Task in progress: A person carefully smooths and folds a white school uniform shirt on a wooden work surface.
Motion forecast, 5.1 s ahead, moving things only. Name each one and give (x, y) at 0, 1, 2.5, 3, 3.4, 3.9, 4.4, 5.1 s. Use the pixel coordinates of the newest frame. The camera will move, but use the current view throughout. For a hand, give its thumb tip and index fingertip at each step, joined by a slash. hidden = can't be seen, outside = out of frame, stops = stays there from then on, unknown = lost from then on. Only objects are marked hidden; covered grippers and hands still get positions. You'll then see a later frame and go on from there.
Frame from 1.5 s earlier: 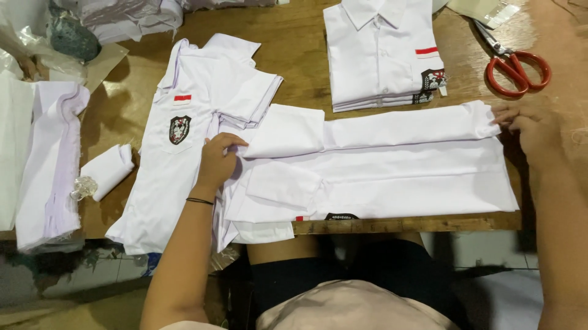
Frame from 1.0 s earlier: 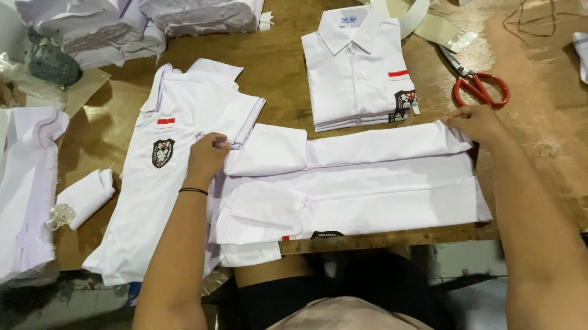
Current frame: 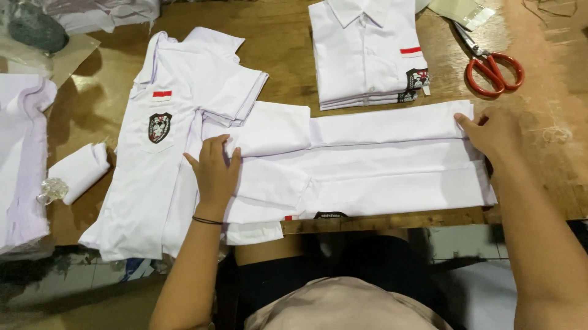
left hand: (236, 151)/(228, 140) (275, 146)/(277, 135) (298, 142)/(291, 123) (298, 141)/(290, 123) (296, 142)/(290, 121) (296, 141)/(289, 122) (261, 142)/(265, 123) (224, 134)/(228, 127)
right hand: (458, 116)/(479, 132) (369, 134)/(370, 120) (332, 146)/(340, 123) (344, 146)/(355, 123) (428, 133)/(443, 110) (335, 154)/(348, 131) (289, 160)/(300, 136) (292, 159)/(300, 137)

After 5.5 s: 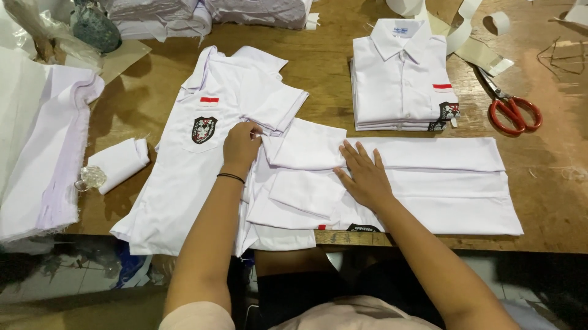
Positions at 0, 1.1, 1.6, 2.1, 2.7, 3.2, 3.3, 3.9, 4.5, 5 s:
left hand: (257, 138)/(260, 133) (301, 164)/(301, 147) (303, 166)/(311, 163) (278, 149)/(273, 139) (287, 158)/(293, 145) (278, 165)/(282, 153) (285, 182)/(283, 162) (295, 173)/(294, 170) (301, 187)/(299, 183) (295, 206)/(296, 200)
right hand: (334, 169)/(341, 150) (344, 152)/(348, 137) (330, 135)/(331, 116) (329, 167)/(319, 158) (335, 170)/(326, 162) (332, 171)/(326, 163) (333, 170)/(327, 162) (333, 164)/(330, 158) stops

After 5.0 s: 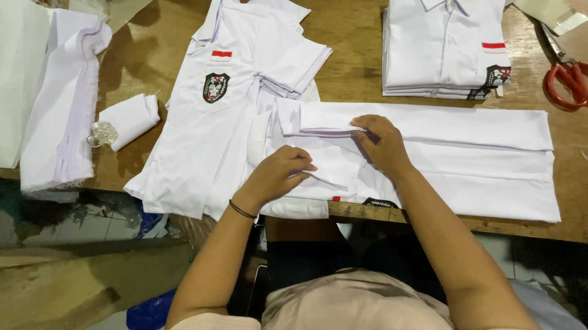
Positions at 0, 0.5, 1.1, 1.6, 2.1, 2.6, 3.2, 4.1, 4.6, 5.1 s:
left hand: (309, 177)/(311, 171) (314, 176)/(314, 168) (293, 143)/(292, 118) (300, 162)/(305, 155) (304, 151)/(305, 155) (303, 128)/(295, 134) (324, 137)/(323, 122) (353, 128)/(350, 107) (355, 127)/(349, 106) (328, 111)/(334, 98)
right hand: (355, 131)/(353, 124) (354, 132)/(352, 125) (360, 127)/(355, 122) (353, 169)/(348, 164) (366, 151)/(361, 144) (362, 131)/(374, 111) (356, 136)/(356, 127) (354, 125)/(356, 108) (455, 133)/(467, 112) (490, 132)/(500, 112)

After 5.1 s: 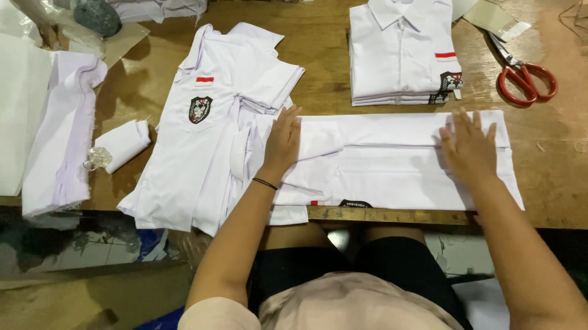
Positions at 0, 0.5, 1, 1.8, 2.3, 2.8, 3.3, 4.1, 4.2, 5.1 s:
left hand: (297, 121)/(303, 109) (342, 144)/(335, 124) (342, 144)/(336, 123) (341, 142)/(335, 125) (342, 143)/(336, 123) (342, 143)/(336, 124) (342, 143)/(336, 124) (453, 177)/(450, 149) (466, 172)/(462, 143) (432, 113)/(438, 114)
right hand: (443, 128)/(452, 111) (376, 145)/(380, 125) (467, 141)/(475, 123) (372, 148)/(377, 130) (474, 144)/(483, 126) (509, 141)/(516, 144) (500, 131)/(508, 159) (505, 127)/(514, 135) (504, 127)/(516, 140) (469, 155)/(471, 130)

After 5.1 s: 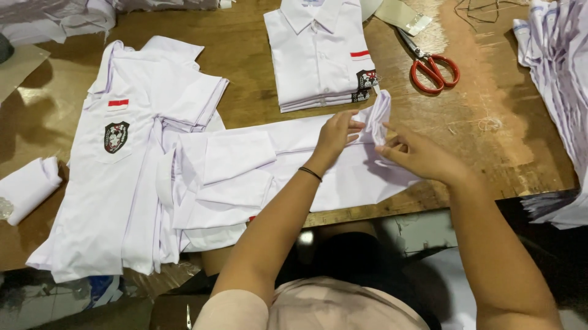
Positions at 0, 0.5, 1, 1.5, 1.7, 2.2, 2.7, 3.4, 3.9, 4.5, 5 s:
white school uniform shirt: (296, 167) (285, 169) (285, 171) (289, 172) (290, 171) (289, 170) (287, 169) (283, 168) (283, 168) (279, 170) (277, 170)
left hand: (350, 112)/(359, 111) (349, 123)/(344, 107) (380, 109)/(356, 113) (379, 111)/(374, 109) (376, 113)/(379, 111) (369, 112)/(361, 112) (363, 111)/(366, 103) (361, 176)/(351, 166) (350, 177)/(340, 152) (349, 179)/(351, 161) (347, 181)/(345, 171)
right hand: (381, 152)/(382, 126) (363, 198)/(376, 157) (390, 195)/(382, 184) (390, 195)/(383, 193) (394, 199)/(384, 196) (376, 195)/(372, 187) (364, 181)/(369, 186) (356, 185)/(364, 183) (349, 192)/(358, 189) (367, 180)/(363, 174) (339, 149)/(341, 130)

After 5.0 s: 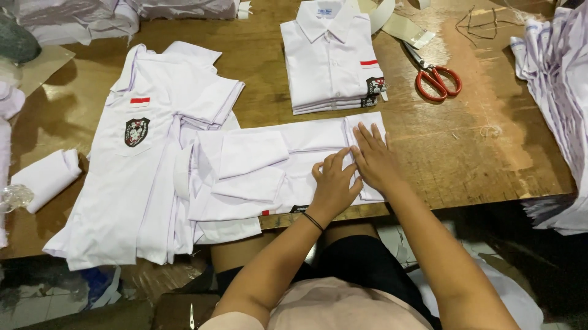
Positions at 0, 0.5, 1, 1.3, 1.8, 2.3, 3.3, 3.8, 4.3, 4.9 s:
left hand: (358, 180)/(356, 170) (344, 128)/(337, 117) (343, 117)/(341, 111) (335, 114)/(338, 109) (351, 123)/(341, 118) (355, 128)/(356, 119) (368, 183)/(367, 173) (373, 196)/(368, 178) (372, 195)/(366, 176) (364, 160)/(363, 143)
right hand: (352, 148)/(353, 131) (347, 149)/(353, 131) (347, 151)/(354, 132) (347, 152)/(354, 132) (346, 152)/(354, 132) (346, 151)/(353, 132) (352, 152)/(349, 134) (342, 144)/(345, 126) (335, 137)/(341, 124) (384, 146)/(374, 135)

